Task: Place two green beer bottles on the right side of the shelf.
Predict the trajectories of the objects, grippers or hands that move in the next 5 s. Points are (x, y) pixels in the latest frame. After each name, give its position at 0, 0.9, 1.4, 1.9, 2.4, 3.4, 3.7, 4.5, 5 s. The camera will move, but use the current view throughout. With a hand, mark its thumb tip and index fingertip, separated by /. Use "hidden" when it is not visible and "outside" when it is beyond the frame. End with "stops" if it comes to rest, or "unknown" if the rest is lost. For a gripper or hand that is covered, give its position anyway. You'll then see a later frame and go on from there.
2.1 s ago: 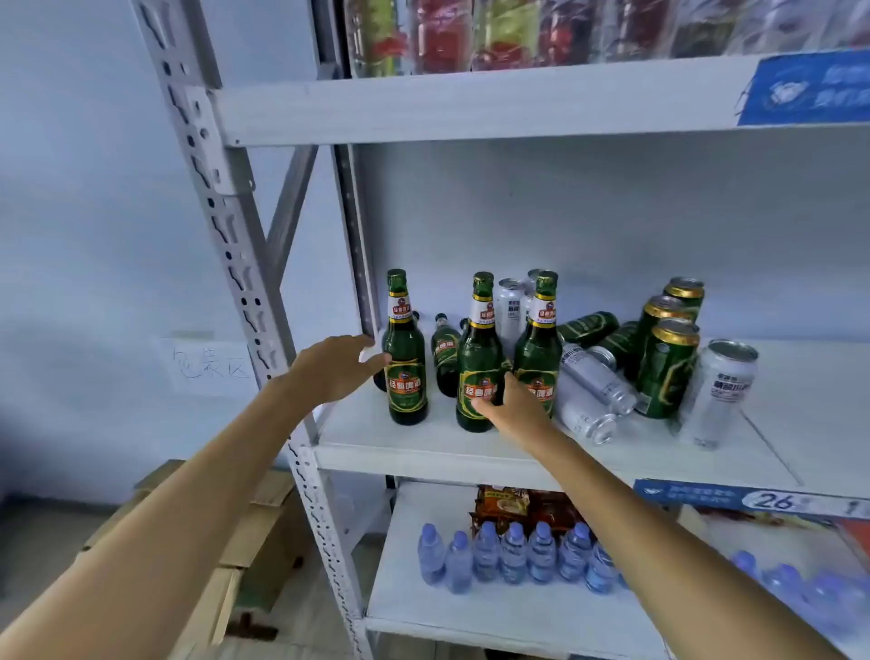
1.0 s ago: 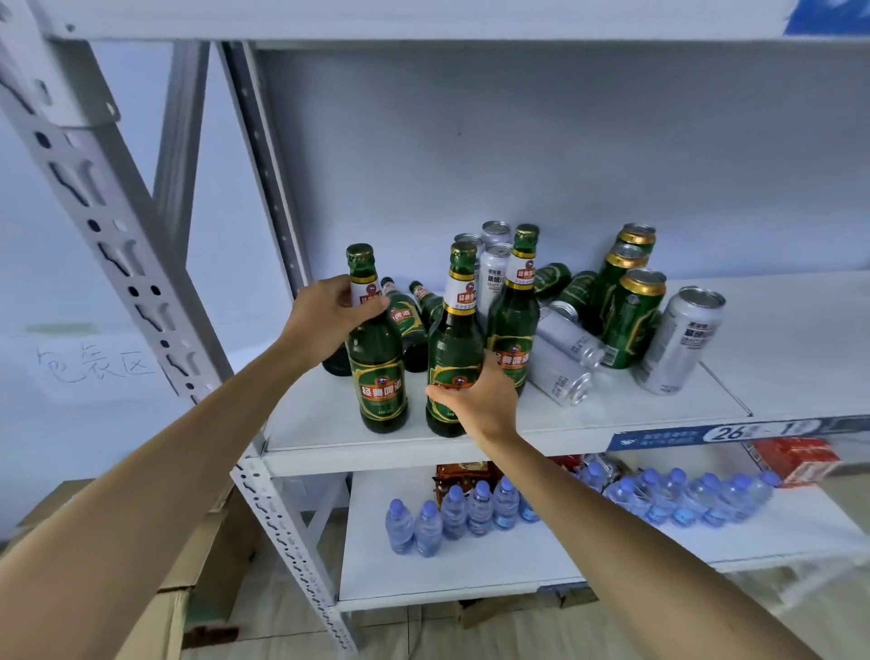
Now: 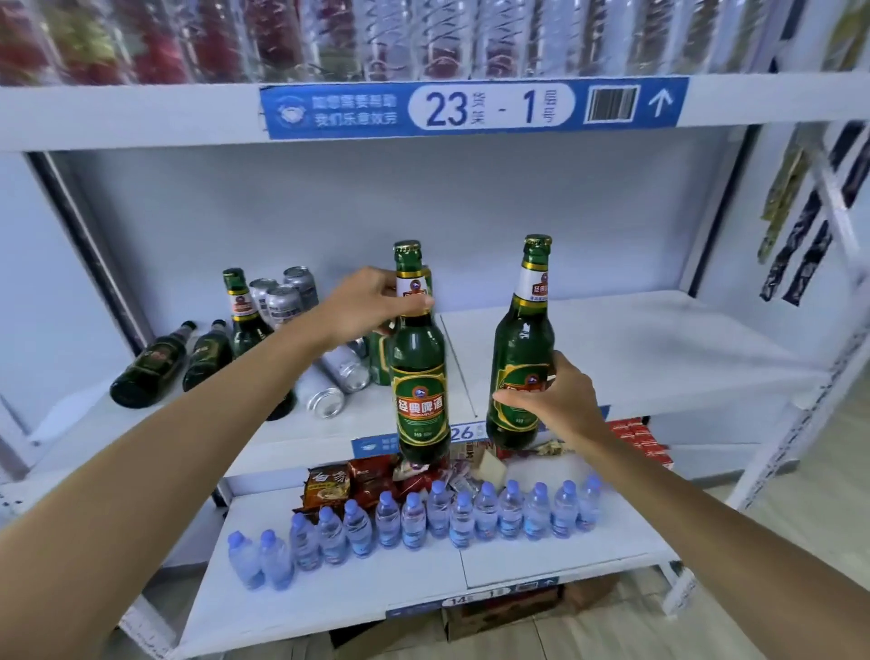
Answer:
green beer bottle: (419, 369) (465, 278) stops
green beer bottle: (522, 357) (521, 275) (508, 275) stops
green beer bottle: (154, 367) (154, 367) (154, 367) (154, 367) (154, 367) (154, 367) (154, 367) (176, 374) (149, 357)
left hand: (432, 297)/(426, 303) (475, 243)/(469, 245) (475, 246)/(468, 248) (476, 243)/(457, 244) (438, 250)/(422, 244) (99, 336)/(95, 343) (82, 346)/(72, 355) (177, 348)/(148, 361) (135, 347)/(120, 351)
right hand: (498, 395)/(524, 361) (507, 296)/(525, 280) (495, 298)/(510, 280) (496, 297)/(517, 280) (501, 287)/(518, 282) (255, 362)/(288, 347) (237, 378)/(255, 348) (250, 386)/(259, 348) (242, 390)/(263, 351)

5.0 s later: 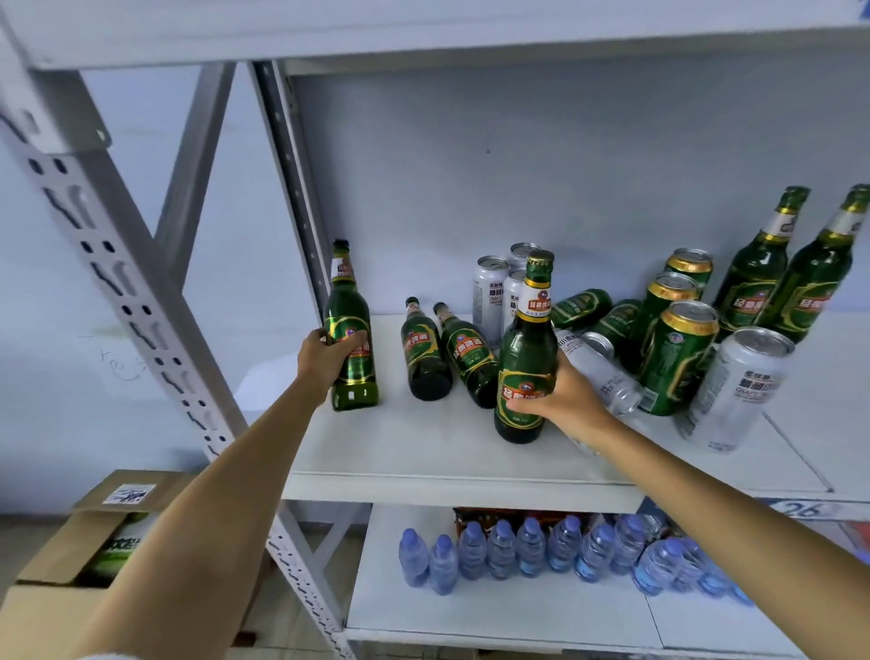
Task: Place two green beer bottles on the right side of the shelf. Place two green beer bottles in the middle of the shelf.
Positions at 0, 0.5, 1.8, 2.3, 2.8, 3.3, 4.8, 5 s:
green beer bottle: (526, 361) (601, 414) outside outside outside outside stops
green beer bottle: (349, 337) (357, 340) outside (807, 318) (793, 314) stops
left hand: (365, 334)/(341, 334) (379, 354)/(350, 324) outside (844, 345)/(789, 302) (826, 340)/(776, 302) (839, 347)/(782, 304) (434, 356)/(409, 354) (390, 352)/(370, 352)
right hand: (507, 410)/(522, 359) (564, 461)/(592, 405) outside outside outside/(865, 317) outside/(869, 317) (607, 359)/(645, 362) (535, 361)/(567, 366)

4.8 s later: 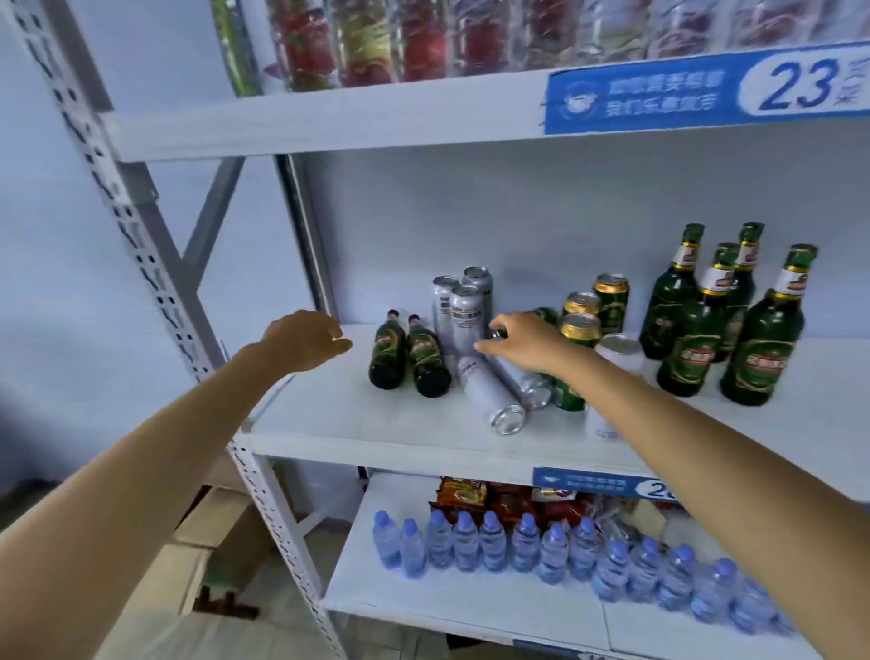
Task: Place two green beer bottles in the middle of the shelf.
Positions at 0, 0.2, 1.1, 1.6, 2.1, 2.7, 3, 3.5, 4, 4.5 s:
green beer bottle: (389, 351) (389, 351) (389, 351) (392, 357) (358, 337) (344, 351) (379, 381) (561, 445) (732, 388) (734, 370)
green beer bottle: (427, 358) (427, 358) (422, 353) (425, 353) (416, 353) (424, 348) (469, 379) (702, 471) (855, 397) (829, 381)
left hand: (351, 339)/(341, 339) (331, 338)/(322, 340) (377, 312)/(371, 329) (395, 316)/(390, 324) (358, 279)/(357, 283) (345, 292)/(337, 287) (387, 309)/(373, 300) (589, 361)/(564, 339) (767, 316)/(728, 297) (784, 310)/(745, 291)
right hand: (473, 346)/(502, 350) (435, 350)/(466, 357) (406, 350)/(432, 354) (406, 358)/(430, 359) (394, 363)/(422, 357) (414, 386)/(432, 361) (454, 433)/(475, 386) (671, 531)/(698, 475) (823, 447)/(846, 400) (795, 425)/(821, 386)

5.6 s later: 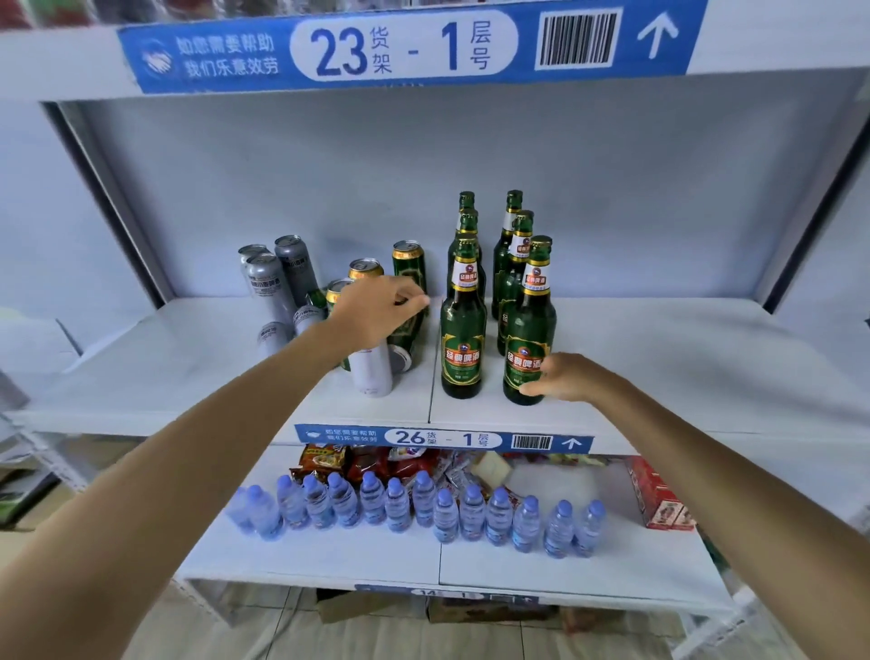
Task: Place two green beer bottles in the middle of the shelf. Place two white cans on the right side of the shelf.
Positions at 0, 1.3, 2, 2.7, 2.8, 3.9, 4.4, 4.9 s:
white can: (370, 362) (368, 345) (370, 348) (456, 432) (502, 444) (686, 298) (627, 281) (614, 280)
white can: (300, 354) (300, 354) (279, 360) (331, 403) (372, 407) (589, 298) (562, 286) (562, 282)
left hand: (426, 295)/(421, 298) (261, 320)/(243, 352) (263, 322)/(266, 341) (327, 384)/(326, 351) (379, 389)/(361, 356) (629, 279)/(586, 258) (593, 271)/(560, 259) (590, 271)/(555, 253)
right hand: (518, 393)/(529, 379) (345, 376)/(384, 346) (349, 377)/(384, 351) (425, 467)/(473, 428) (474, 477)/(516, 438) (666, 324)/(682, 306) (614, 305)/(628, 287) (603, 304)/(616, 286)

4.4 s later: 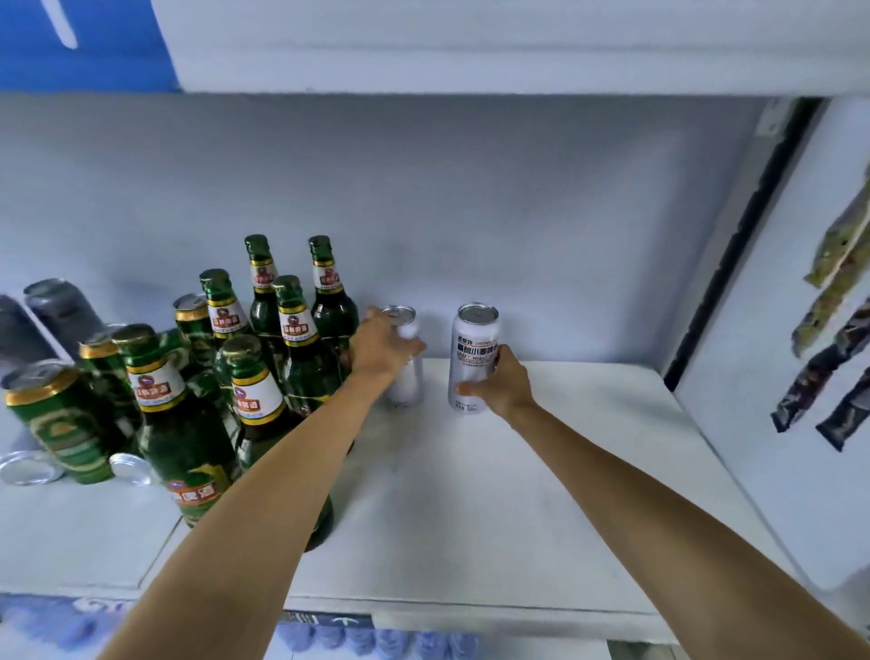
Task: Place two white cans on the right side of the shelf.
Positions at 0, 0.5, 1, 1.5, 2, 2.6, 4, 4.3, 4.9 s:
white can: (473, 358) (462, 353) (461, 353) (458, 346) stops
white can: (401, 357) (404, 350) (401, 352) (401, 335) stops
white can: (30, 457) (30, 457) (30, 457) (30, 457) (30, 457) (30, 457) (6, 439) outside outside
white can: (16, 337) (16, 337) (16, 337) (16, 337) (16, 337) (16, 337) (13, 363) (1, 367) outside
left hand: (428, 344)/(393, 324) (428, 342)/(390, 315) (430, 331)/(377, 286) (422, 375)/(407, 372) (231, 646)/(233, 603) outside outside outside outside
right hand: (456, 389)/(483, 361) (447, 384)/(473, 357) (453, 394)/(483, 356) (486, 423)/(504, 385) (357, 640)/(397, 552) outside outside/(30, 445) outside/(20, 455) outside

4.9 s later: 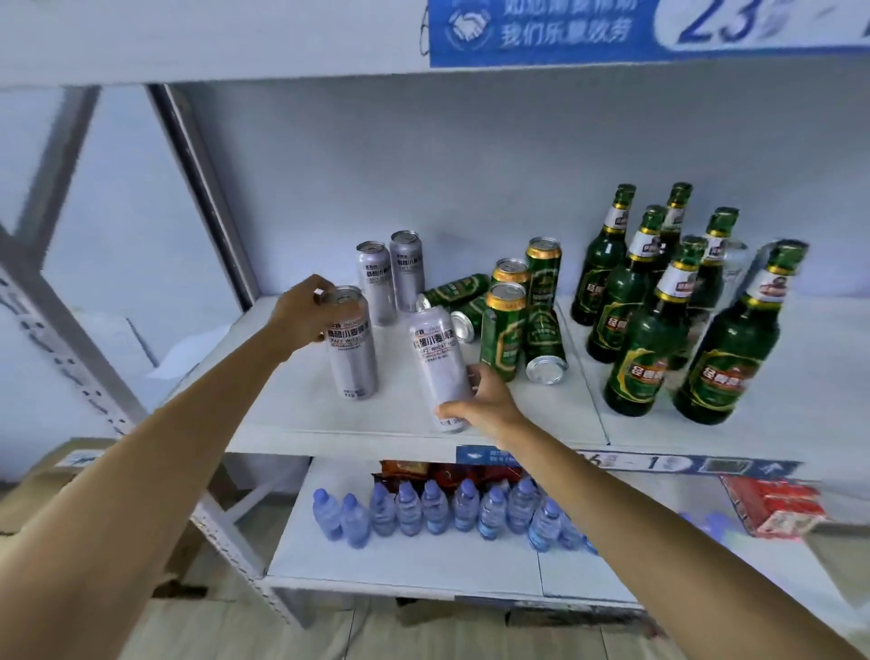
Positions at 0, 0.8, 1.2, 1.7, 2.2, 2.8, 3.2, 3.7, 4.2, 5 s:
white can: (442, 369) (852, 524) outside outside (849, 316) (814, 320) (817, 322) (817, 322) (817, 322) hidden
white can: (351, 343) (639, 512) outside outside (778, 315) (764, 318) (763, 318) (763, 318) (763, 318) hidden
left hand: (365, 308)/(339, 299) (707, 461)/(647, 423) outside outside (792, 290)/(799, 294) (793, 290)/(751, 267) outside/(847, 318) (801, 428)/(736, 416) (461, 399)/(426, 381) (360, 281)/(341, 274)
right hand: (438, 413)/(457, 381) (807, 596)/(835, 517) outside outside (836, 356)/(833, 329) (806, 363)/(821, 325) outside outside (557, 420)/(565, 400) (419, 304)/(435, 295)

